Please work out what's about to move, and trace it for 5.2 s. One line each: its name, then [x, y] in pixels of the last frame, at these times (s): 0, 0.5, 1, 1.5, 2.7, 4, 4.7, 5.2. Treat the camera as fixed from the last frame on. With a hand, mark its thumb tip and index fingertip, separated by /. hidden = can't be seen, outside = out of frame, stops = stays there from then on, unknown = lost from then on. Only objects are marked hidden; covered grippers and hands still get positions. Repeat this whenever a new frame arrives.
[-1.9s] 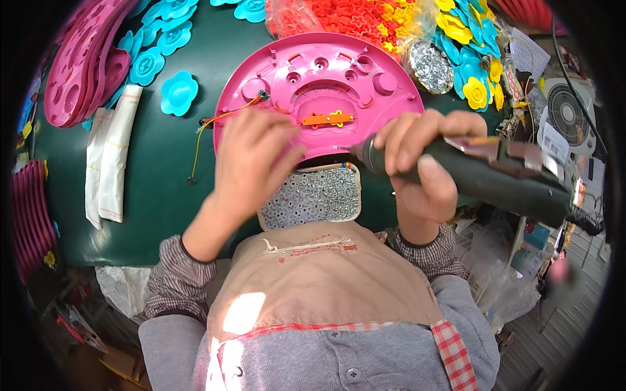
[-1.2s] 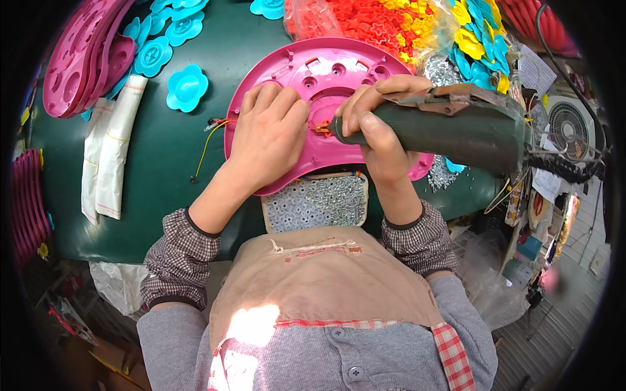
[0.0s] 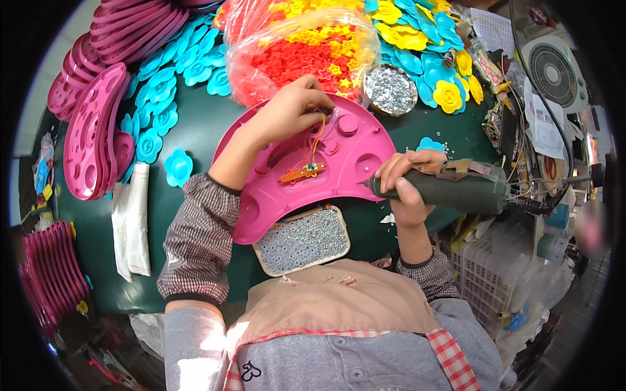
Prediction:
dark green electric screwdriver: [445, 189] [499, 148] [481, 105] [482, 145] [434, 116] [503, 114] [489, 142] [435, 120]
orange circuit board with wires: [302, 173] [303, 172] [310, 181] [325, 178] [319, 183] [314, 177] [314, 177] [306, 185]
left hand: [320, 117]/[329, 105] [319, 118]/[330, 107] [334, 230]/[334, 213] [353, 150]/[357, 124] [334, 162]/[330, 136] [397, 97]/[394, 90] [363, 127]/[355, 112] [325, 154]/[309, 136]
right hand: [395, 179]/[414, 152] [459, 117]/[479, 99] [440, 82]/[456, 70] [475, 146]/[494, 104] [381, 103]/[399, 80] [478, 90]/[490, 74] [474, 129]/[490, 92] [382, 105]/[404, 73]

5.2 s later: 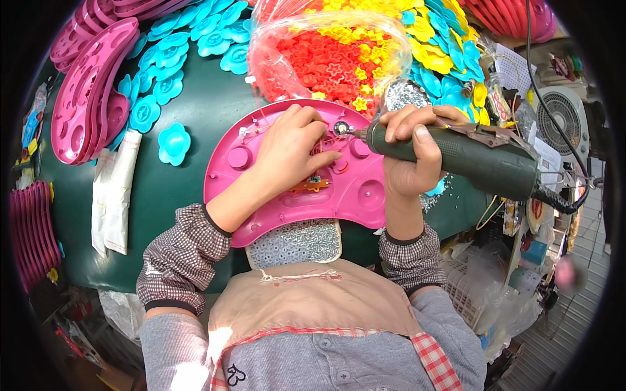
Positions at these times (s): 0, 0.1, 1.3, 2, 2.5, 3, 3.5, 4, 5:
dark green electric screwdriver: [460, 154] [449, 144] [435, 120] [445, 117] [467, 156] stops
left hand: [332, 157]/[321, 135] [334, 155]/[323, 133] [332, 147]/[328, 126] [303, 121]/[311, 105] [297, 126]/[297, 120] [272, 214]/[273, 205] [279, 157]/[273, 153] [280, 154]/[279, 147] [275, 151]/[272, 144]
right hand: [415, 128]/[442, 101] [406, 121]/[429, 94] [393, 101]/[411, 77] [398, 102]/[417, 78] [418, 161]/[448, 155] [347, 133]/[349, 126] [308, 134]/[308, 129] [314, 130]/[316, 123] [308, 136]/[300, 125]

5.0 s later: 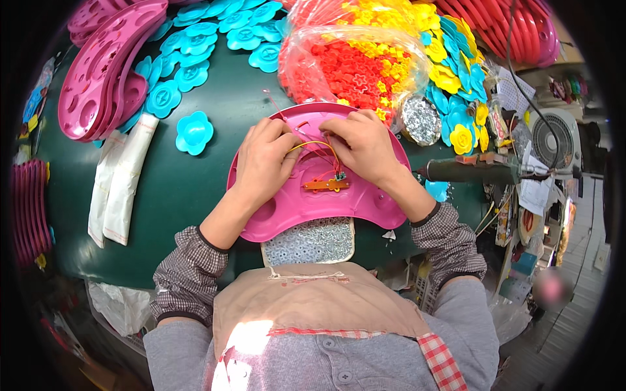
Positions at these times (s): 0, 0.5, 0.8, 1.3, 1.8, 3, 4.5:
left hand: [298, 151]/[296, 143] [299, 149]/[297, 142] [301, 150]/[300, 143] [296, 156]/[299, 143] [293, 139]/[312, 117] [302, 169]/[312, 149] [230, 182]/[225, 167]
right hand: [330, 140]/[324, 128] [332, 136]/[330, 130] [335, 134]/[332, 128] [331, 143]/[327, 130] [328, 135]/[334, 127] [356, 145]/[354, 137] [401, 165]/[404, 145]

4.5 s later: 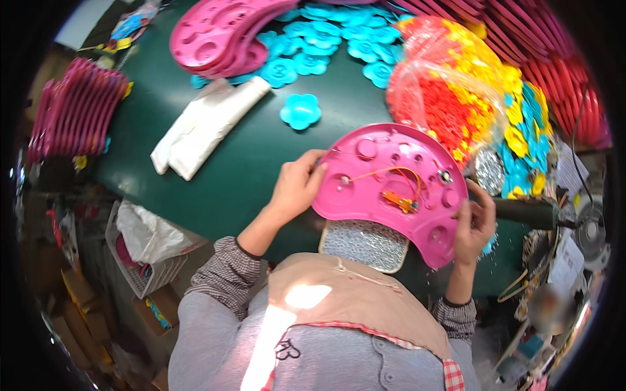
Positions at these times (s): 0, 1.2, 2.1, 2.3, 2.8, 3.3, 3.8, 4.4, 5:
pink crescent toy tray: [396, 184] [141, 135] stops
orange circuit board with wires: [399, 200] [148, 137] stops
white paper bag: [217, 125] [233, 129] [396, 149] [385, 162] [296, 116] [319, 127] [298, 59] [204, 26] [243, 164]
bunch of wired circuit boards: hidden hidden hidden hidden hidden hidden [318, 118] [339, 118] [339, 118]
left hand: [318, 165]/[318, 151] [235, 156]/[197, 125] [358, 173]/[373, 152] [349, 200]/[355, 162] [265, 146]/[267, 131] [279, 73]/[269, 43] [239, 31]/[250, 35] outside [254, 152]/[265, 130]
right hand: [464, 202]/[471, 186] [448, 198]/[447, 191] [403, 142]/[409, 128] [390, 150]/[394, 142] [507, 134]/[504, 132] [500, 173]/[498, 170] [502, 189]/[499, 186] [475, 172]/[474, 166] [309, 202]/[295, 187]

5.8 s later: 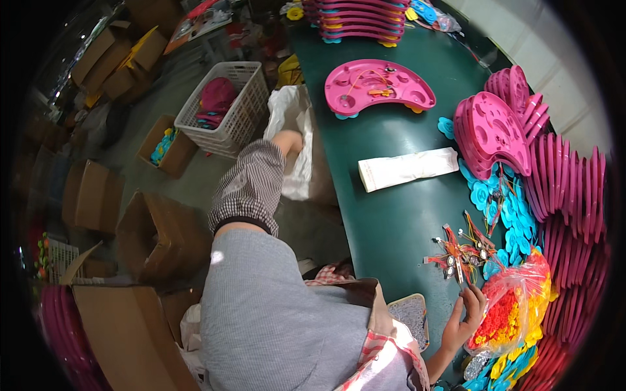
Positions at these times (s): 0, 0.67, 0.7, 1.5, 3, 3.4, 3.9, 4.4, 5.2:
bunch of wired circuit boards: [462, 252] [462, 252] [462, 252] [462, 252] [483, 242] [493, 258] stops
handful of yellow plastic flowers: hidden hidden hidden [533, 332] [510, 250] stops
yellow plastic flower: hidden hidden hidden hidden [516, 286] [516, 318] [532, 342] [455, 335] [455, 335]
blue plastic flower: [499, 270] [499, 270] [499, 270] [499, 270] [499, 270] [496, 269] [443, 290] stops
left hand: [297, 153]/[293, 150] [455, 279]/[467, 277] [458, 291]/[472, 289] [497, 316]/[510, 315] [461, 221]/[475, 209] [479, 259]/[487, 258] [474, 312]/[491, 316] [515, 283]/[535, 278] [497, 309]/[530, 299]
right hand: [461, 300]/[467, 290] [498, 343]/[503, 345] [498, 345]/[503, 348] [532, 315]/[541, 328] [513, 283]/[525, 277] [511, 315]/[522, 310] [524, 349]/[528, 348] [475, 335]/[487, 332] [527, 325]/[525, 324]

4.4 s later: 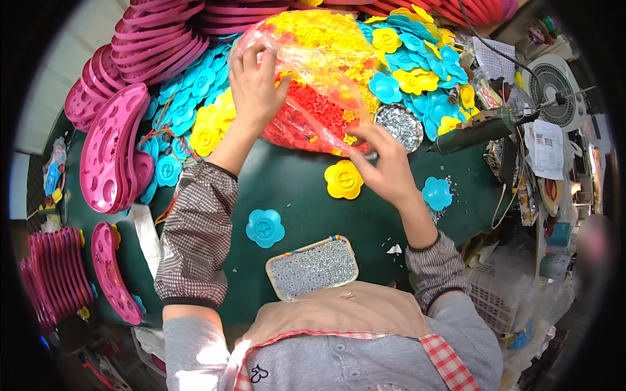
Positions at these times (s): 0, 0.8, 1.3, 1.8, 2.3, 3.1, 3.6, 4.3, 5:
clear bag of red and yellow stars: [308, 83] [321, 61] [324, 76] [324, 76] [324, 76] [324, 76] [324, 76] [324, 76] [317, 76]
yellow plastic flower: [343, 180] [343, 180] [343, 179] [348, 196] hidden hidden hidden hidden hidden
pink crescent toy tray: [108, 145] [108, 145] [109, 139] [168, 95] [284, 166] [287, 165] [316, 181] [306, 175] [314, 181]
left hand: [284, 78]/[276, 46] [326, 96]/[315, 43] [150, 141]/[133, 129] [148, 169]/[148, 149] [209, 217]/[190, 200] [222, 210]/[203, 190] [261, 229]/[239, 206] [251, 210]/[225, 183] [329, 99]/[327, 79]
right hand: [345, 158]/[346, 131] [368, 30]/[367, 31] [357, 196]/[350, 167] [383, 164]/[364, 144] [358, 196]/[370, 159] [363, 181]/[373, 150] [392, 186]/[396, 155] [386, 162]/[391, 134] [364, 95]/[367, 82]

